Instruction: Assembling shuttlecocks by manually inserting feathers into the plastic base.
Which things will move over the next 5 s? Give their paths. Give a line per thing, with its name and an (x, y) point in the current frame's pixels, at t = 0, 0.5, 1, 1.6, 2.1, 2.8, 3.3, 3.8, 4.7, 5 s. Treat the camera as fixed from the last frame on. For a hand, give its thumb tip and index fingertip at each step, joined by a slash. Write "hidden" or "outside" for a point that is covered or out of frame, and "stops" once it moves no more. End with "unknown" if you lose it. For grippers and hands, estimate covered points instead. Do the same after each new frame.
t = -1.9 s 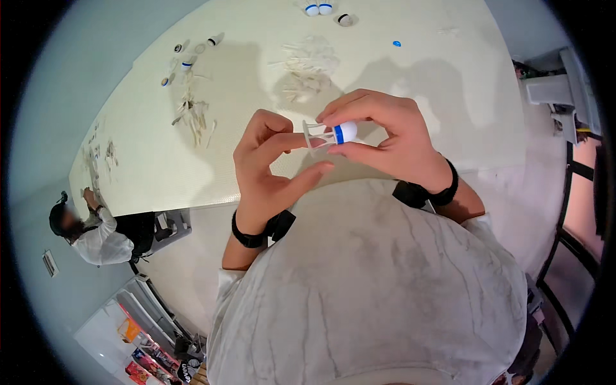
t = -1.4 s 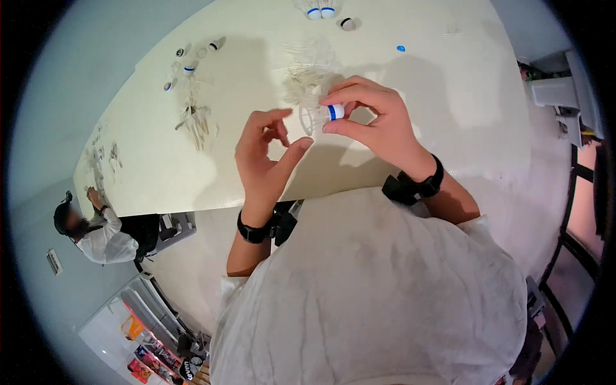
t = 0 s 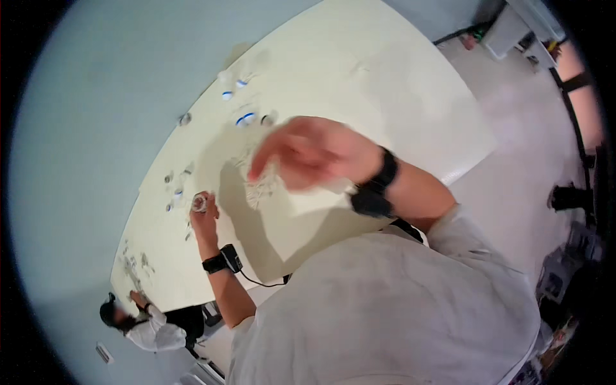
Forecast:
white plastic shuttlecock base with blue band: (199, 203) (212, 208) (214, 212) (222, 203) (187, 272) (181, 237) (250, 174) (251, 179) (244, 181) (253, 180)
white feather: hidden hidden (224, 190) (234, 187) (214, 199) (188, 215) (264, 153) (267, 156) (265, 164) (273, 148)
left hand: (212, 191)/(212, 191) (220, 198)/(222, 199) (224, 199)/(226, 201) (232, 191)/(232, 196) (182, 259)/(184, 257) (186, 221)/(186, 220) (258, 164)/(252, 155) (262, 171)/(263, 168) (257, 170)/(255, 169) (266, 177)/(259, 171)
right hand: (297, 137)/(258, 175) (498, 374)/outside outside outside outside (250, 245)/(252, 263) (261, 154)/(261, 152) (266, 155)/(264, 154) (273, 165)/(271, 160) (271, 147)/(271, 145)

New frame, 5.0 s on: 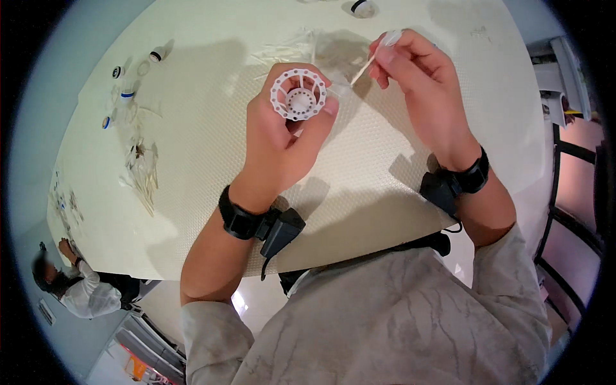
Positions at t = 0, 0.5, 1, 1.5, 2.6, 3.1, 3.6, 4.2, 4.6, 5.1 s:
white plastic shuttlecock base with blue band: (298, 95) (306, 99) (310, 100) (332, 120) (337, 127) (337, 128) (337, 130) stops
white feather: (375, 57) (379, 62) (377, 62) (396, 65) (377, 83) (377, 84) (368, 89) (367, 89) (364, 88) (360, 89)
left hand: (330, 100)/(319, 83) (341, 107)/(334, 89) (340, 106)/(329, 98) (348, 127)/(349, 95) (352, 137)/(355, 90) (354, 140)/(354, 91) (350, 143)/(348, 98) (350, 145)/(347, 97) (349, 143)/(348, 96) (348, 144)/(347, 107)
right hand: (378, 54)/(371, 51) (394, 60)/(382, 55) (391, 62)/(381, 56) (415, 65)/(402, 55) (390, 91)/(384, 77) (386, 94)/(380, 85) (375, 98)/(373, 91) (375, 98)/(370, 92) (372, 99)/(367, 92) (367, 97)/(363, 88)

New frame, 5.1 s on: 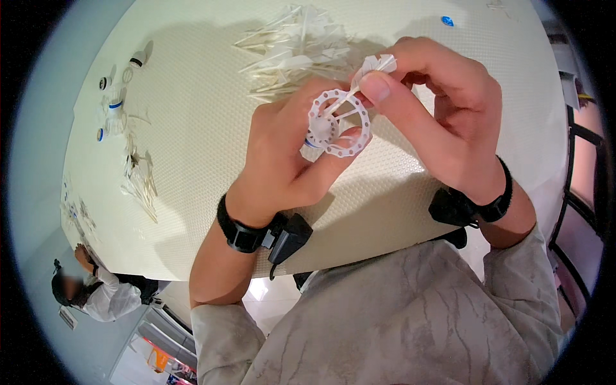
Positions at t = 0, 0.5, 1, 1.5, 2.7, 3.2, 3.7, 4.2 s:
white plastic shuttlecock base with blue band: (335, 124) (336, 127) (339, 123) (336, 115) (335, 111) (338, 109) (330, 119) (340, 126)
white feather: (365, 76) (366, 81) (362, 81) (369, 76) (372, 76) (378, 74) (375, 97) (392, 114)
left hand: (355, 140)/(351, 97) (354, 140)/(348, 106) (361, 141)/(350, 95) (358, 125)/(330, 87) (359, 117)/(329, 89) (361, 117)/(331, 89) (345, 112)/(320, 86) (349, 114)/(333, 93)
right hand: (374, 85)/(368, 75) (375, 92)/(376, 85) (371, 95)/(369, 83) (379, 92)/(373, 71) (393, 83)/(393, 68) (393, 82)/(396, 72) (369, 103)/(360, 61) (369, 111)/(361, 96)

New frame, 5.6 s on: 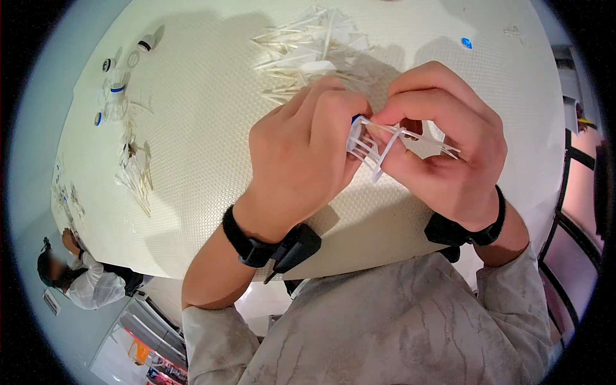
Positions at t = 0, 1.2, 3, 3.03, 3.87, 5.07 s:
white plastic shuttlecock base with blue band: (372, 146) (373, 146) (258, 101) (261, 101) (340, 128) (349, 142)
white feather: (417, 138) (413, 136) (249, 54) (251, 54) (359, 78) (369, 99)
white feather: hidden hidden (381, 87) (382, 88) (425, 81) (394, 102)
left hand: (372, 128)/(360, 105) (351, 124)/(355, 105) (329, 113)/(299, 89) (333, 114)/(303, 91) (344, 143)/(338, 107) (353, 155)/(345, 103)
right hand: (384, 131)/(390, 114) (383, 131)/(384, 117) (364, 107)/(380, 106) (366, 102)/(385, 106) (408, 94)/(404, 82) (395, 116)/(402, 114)

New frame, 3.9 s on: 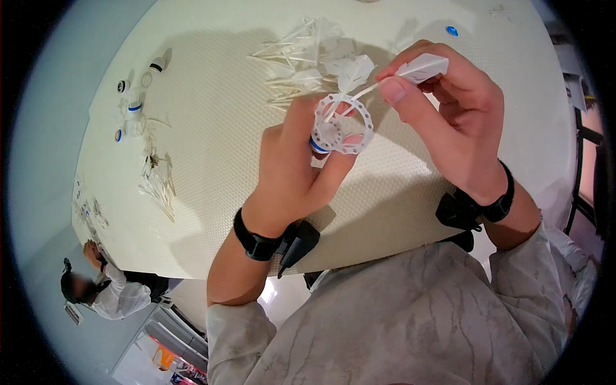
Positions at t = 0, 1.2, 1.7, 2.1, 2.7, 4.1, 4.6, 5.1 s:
white plastic shuttlecock base with blue band: (339, 126) (348, 138) (255, 100) (228, 82) (227, 69) (251, 63) (244, 68) (236, 72)
white feather: (351, 79) (362, 97) (280, 64) (229, 51) (226, 40) (261, 38) (246, 36) (239, 38)
white feather: (406, 74) (381, 97) (287, 62) (240, 52) (237, 41) (272, 40) (256, 38) (249, 39)
left hand: (345, 139)/(335, 108) (354, 149)/(340, 104) (290, 104)/(270, 84) (260, 88)/(244, 76) (253, 70)/(243, 64) (272, 69)/(258, 60) (272, 72)/(258, 61) (267, 71)/(253, 62)
right hand: (391, 89)/(388, 78) (384, 109)/(390, 107) (379, 104)/(366, 66) (374, 89)/(363, 34) (358, 171)/(343, 161) unknown

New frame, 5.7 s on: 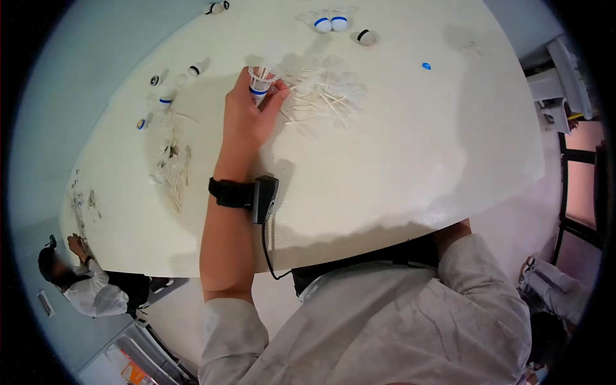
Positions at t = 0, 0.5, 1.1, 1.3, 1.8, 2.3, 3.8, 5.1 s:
white plastic shuttlecock base with blue band: (260, 84) (271, 89) (298, 110) (311, 113) (319, 134) (306, 133) (302, 120) (284, 116)
white feather: (262, 62) (276, 69) (299, 81) (317, 81) (334, 96) (318, 94) (313, 84) hidden
white feather: (269, 63) (285, 69) (308, 79) (327, 82) (348, 102) (332, 97) (326, 83) hidden
white feather: (298, 84) (338, 99) (363, 98) (366, 102) (378, 89) (375, 110) (373, 107) (378, 103)
left hand: (285, 87)/(274, 80) (317, 96)/(291, 85) (341, 120)/(316, 115) (349, 126)/(332, 113) (346, 129)/(329, 112) (341, 127)/(319, 113) (337, 131)/(320, 121) (326, 120)/(300, 110)

